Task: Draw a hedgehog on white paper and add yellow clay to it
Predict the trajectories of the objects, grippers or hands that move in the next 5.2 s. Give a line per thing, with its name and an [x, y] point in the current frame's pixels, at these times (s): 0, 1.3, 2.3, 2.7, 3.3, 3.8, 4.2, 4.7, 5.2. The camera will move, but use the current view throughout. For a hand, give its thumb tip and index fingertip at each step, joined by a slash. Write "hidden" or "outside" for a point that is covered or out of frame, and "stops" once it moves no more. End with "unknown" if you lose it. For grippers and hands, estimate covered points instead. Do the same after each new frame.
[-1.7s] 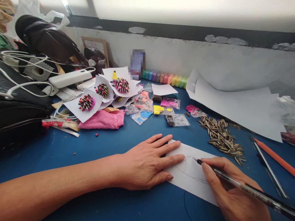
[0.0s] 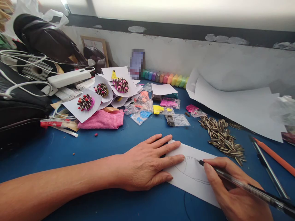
black and clear pen: [247, 187] [239, 191] [243, 192] [247, 190] [247, 191] [253, 190] [254, 194] [249, 188] [247, 186]
left hand: [174, 180]/[185, 158] [174, 180]/[182, 151] unknown
right hand: [205, 165]/[205, 168] [198, 168]/[198, 169] [200, 167]/[200, 169] [204, 165]/[204, 167] [202, 166]/[202, 170] [206, 162]/[205, 166] [210, 167]/[207, 168] [205, 163]/[202, 163] [203, 163]/[202, 163]

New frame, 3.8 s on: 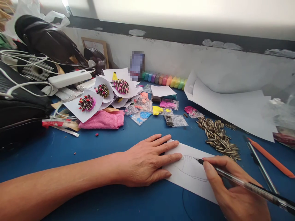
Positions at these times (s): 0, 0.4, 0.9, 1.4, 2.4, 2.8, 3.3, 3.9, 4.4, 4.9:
black and clear pen: [245, 185] [246, 189] [242, 183] [240, 182] [240, 185] [240, 185] [241, 186] [241, 187] [244, 183] [244, 184]
left hand: [172, 177]/[183, 156] [169, 172]/[181, 153] stops
right hand: [203, 160]/[202, 164] [207, 165]/[204, 166] [202, 161]/[200, 161] [201, 161]/[199, 161] [200, 163]/[198, 163] [199, 164]/[198, 165] [200, 164]/[199, 165] [200, 164]/[199, 167] [204, 162]/[204, 163] [204, 162]/[204, 164]

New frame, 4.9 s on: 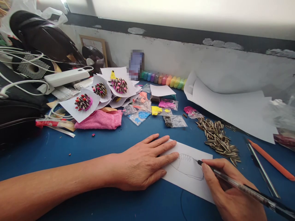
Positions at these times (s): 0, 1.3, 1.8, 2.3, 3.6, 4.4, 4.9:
black and clear pen: [244, 188] [246, 191] [249, 189] [247, 192] [250, 192] [252, 190] [252, 191]
right hand: [203, 165]/[203, 166] [205, 168]/[205, 169] [208, 166]/[208, 170] [204, 169]/[203, 170] [207, 168]/[205, 171] [210, 168]/[210, 173] [209, 168]/[209, 173]

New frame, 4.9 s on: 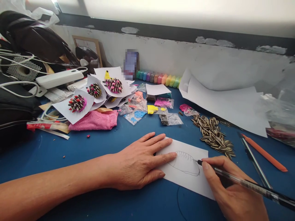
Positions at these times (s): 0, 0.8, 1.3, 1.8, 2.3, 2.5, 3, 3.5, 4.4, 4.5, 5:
black and clear pen: [244, 184] [250, 179] [246, 179] [241, 186] [228, 184] [226, 184] [223, 183] [222, 184] [225, 183] [224, 183] [228, 182]
right hand: [204, 163]/[204, 168] [212, 163]/[212, 171] [205, 160]/[204, 166] [198, 162]/[198, 166] [187, 162]/[187, 165] [187, 164]/[187, 165] [187, 162]/[186, 165] [185, 164]/[187, 167] [188, 163]/[188, 165] [187, 163]/[188, 165] [192, 164]/[194, 165]

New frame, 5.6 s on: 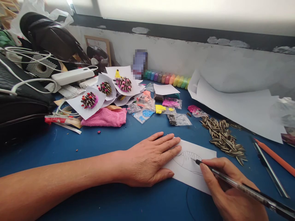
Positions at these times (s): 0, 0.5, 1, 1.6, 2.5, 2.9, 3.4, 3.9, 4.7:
black and clear pen: [243, 188] [249, 189] [265, 194] [261, 182] [256, 183] [266, 192] [257, 183] [252, 181] [251, 186]
right hand: [201, 165]/[202, 167] [207, 165]/[207, 167] [216, 165]/[208, 161] [217, 164]/[208, 166] [208, 166]/[205, 166] [213, 167]/[207, 161] [216, 167]/[210, 171] [213, 167]/[206, 161] [212, 167]/[209, 169]

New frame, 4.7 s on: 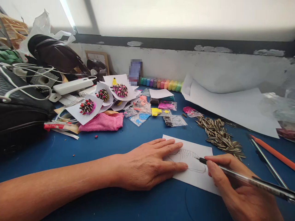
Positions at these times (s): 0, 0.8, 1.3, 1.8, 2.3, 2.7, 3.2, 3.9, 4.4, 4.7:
black and clear pen: [246, 179] [238, 176] [237, 178] [238, 179] [240, 178] [240, 179] [242, 177] [243, 180] stops
right hand: [207, 163]/[206, 166] [202, 162]/[199, 163] [200, 163]/[199, 162] [200, 164]/[198, 163] [201, 163]/[200, 161] [202, 163]/[201, 163] [207, 164]/[207, 164] [203, 163]/[204, 166] [209, 163]/[210, 165] [209, 162]/[207, 166]

